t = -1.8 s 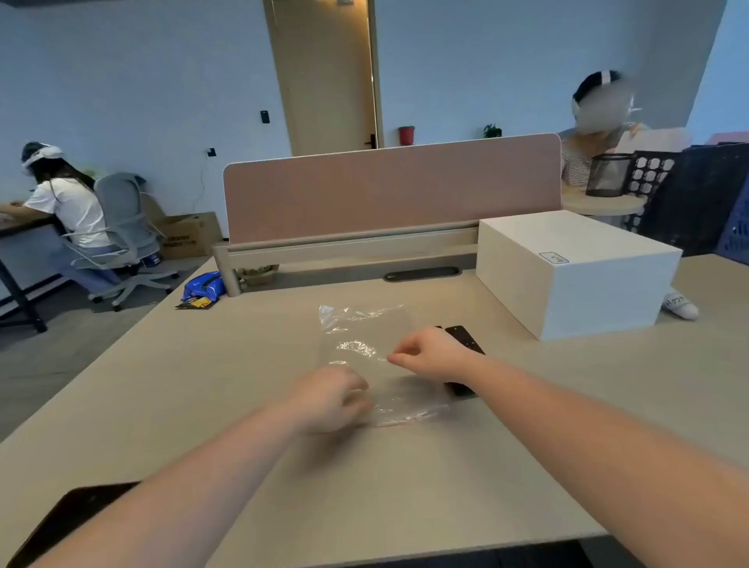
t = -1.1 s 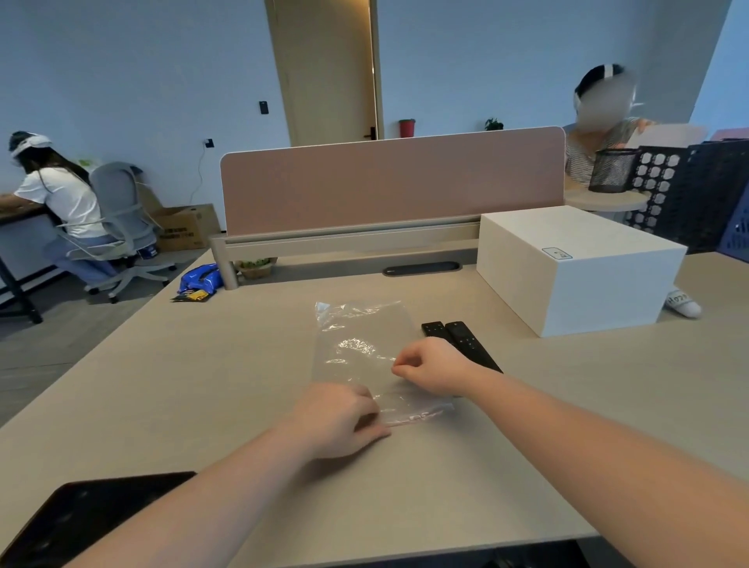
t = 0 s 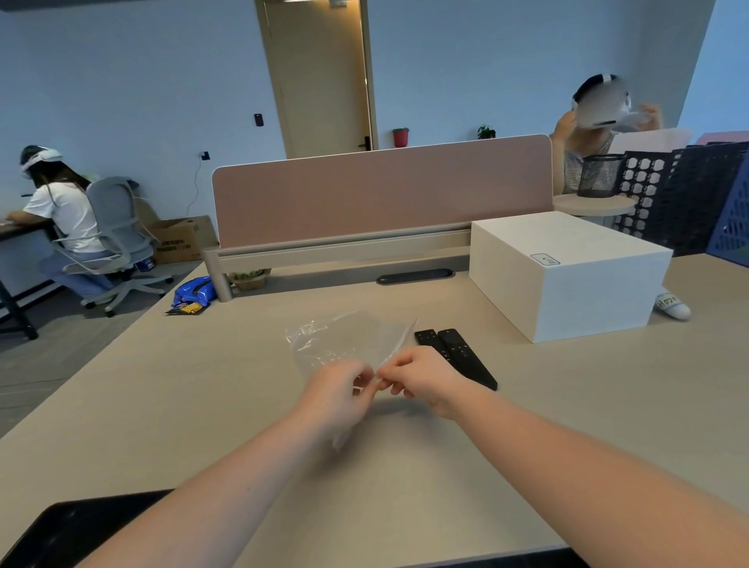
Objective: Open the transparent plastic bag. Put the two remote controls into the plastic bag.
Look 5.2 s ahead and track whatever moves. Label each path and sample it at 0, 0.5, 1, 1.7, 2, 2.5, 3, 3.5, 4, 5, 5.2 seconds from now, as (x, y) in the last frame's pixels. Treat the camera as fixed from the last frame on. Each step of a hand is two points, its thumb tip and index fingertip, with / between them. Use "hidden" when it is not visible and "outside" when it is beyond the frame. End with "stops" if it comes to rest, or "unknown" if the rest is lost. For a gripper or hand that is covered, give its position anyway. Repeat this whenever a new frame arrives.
transparent plastic zip bag: (353, 351) (347, 350) (354, 345) (369, 355) (365, 334) (369, 352) (373, 359) (368, 336) (375, 347) (379, 348) (387, 352)
long black remote control: (434, 349) (434, 349) (434, 349) (434, 349) (434, 349) (437, 353) (449, 329) (425, 358) (394, 365) (362, 340) (362, 340)
left hand: (377, 379)/(375, 383) (377, 381)/(375, 393) (377, 375)/(374, 379) (339, 358)/(351, 354) (317, 357)/(329, 326) (336, 360)/(347, 339) (343, 385)/(361, 344) (351, 360)/(362, 314) (376, 370)/(392, 333) (356, 373)/(375, 356) (363, 372)/(383, 348)
right hand: (381, 373)/(378, 380) (375, 367)/(383, 371) (375, 365)/(382, 372) (419, 373)/(419, 380) (427, 366)/(425, 377) (432, 377)/(449, 368) (460, 346)/(465, 332) (445, 371)/(446, 362) (396, 385)/(414, 381) (413, 376)/(398, 369) (456, 353)/(442, 347)

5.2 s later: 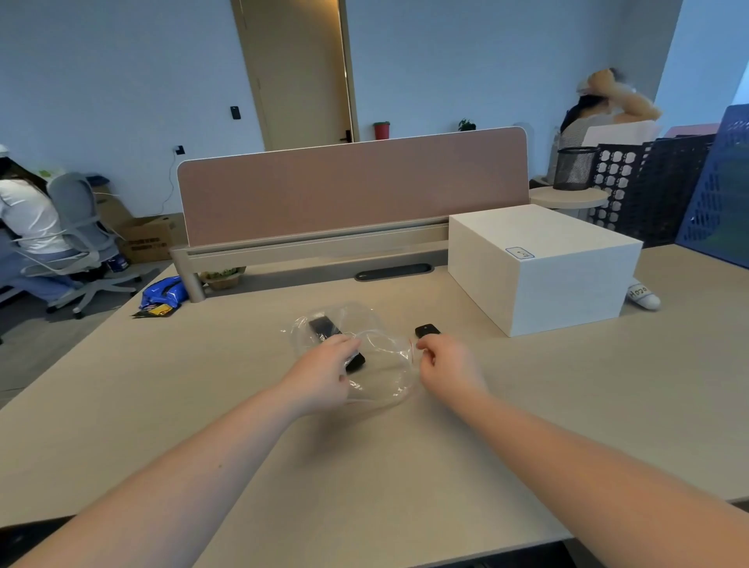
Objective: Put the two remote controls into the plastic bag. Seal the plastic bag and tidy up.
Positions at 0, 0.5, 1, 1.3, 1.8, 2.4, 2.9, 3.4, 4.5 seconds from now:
transparent plastic zip bag: (360, 351) (361, 354) (358, 354) (356, 351) (349, 340) (345, 347) (351, 350) (349, 349) (355, 357)
rounded black remote control: (429, 333) (439, 348) (418, 320) (417, 363) (380, 355) (373, 353) (372, 346) (360, 333) (360, 338)
left hand: (336, 372)/(357, 347) (345, 379)/(362, 324) (344, 386)/(349, 318) (343, 372)/(350, 309) (356, 379)/(371, 318) (353, 384)/(371, 326) (350, 385)/(368, 328) (340, 393)/(372, 341) (308, 425)/(307, 421)
right hand: (431, 350)/(418, 344) (459, 367)/(459, 353) (433, 341)/(433, 316) (430, 367)/(436, 362) (387, 361)/(396, 348) (393, 380)/(386, 358) (397, 373)/(395, 373) (393, 375)/(372, 348) (438, 360)/(428, 363)

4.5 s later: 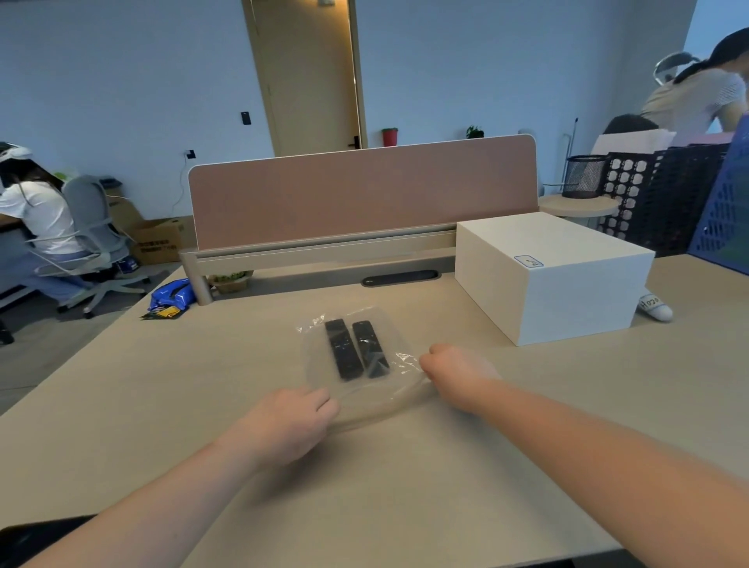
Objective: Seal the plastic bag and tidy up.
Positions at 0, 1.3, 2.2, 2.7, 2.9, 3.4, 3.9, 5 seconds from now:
transparent plastic zip bag: (362, 363) (355, 354) (353, 355) (353, 355) (353, 355) (353, 355) (353, 361) (350, 377)
left hand: (313, 431)/(313, 427) (324, 392)/(322, 401) (310, 398)/(308, 408) (310, 408)/(311, 411) (305, 407)/(310, 412) (305, 405)/(306, 415) (297, 409)/(299, 422) (301, 382)/(300, 378)
right hand: (446, 368)/(435, 371) (349, 401)/(348, 384) (320, 395)/(328, 394) (314, 396)/(320, 397) (311, 397)/(313, 398) (347, 416)/(361, 419) (453, 415)/(444, 410) (447, 372)/(456, 379)

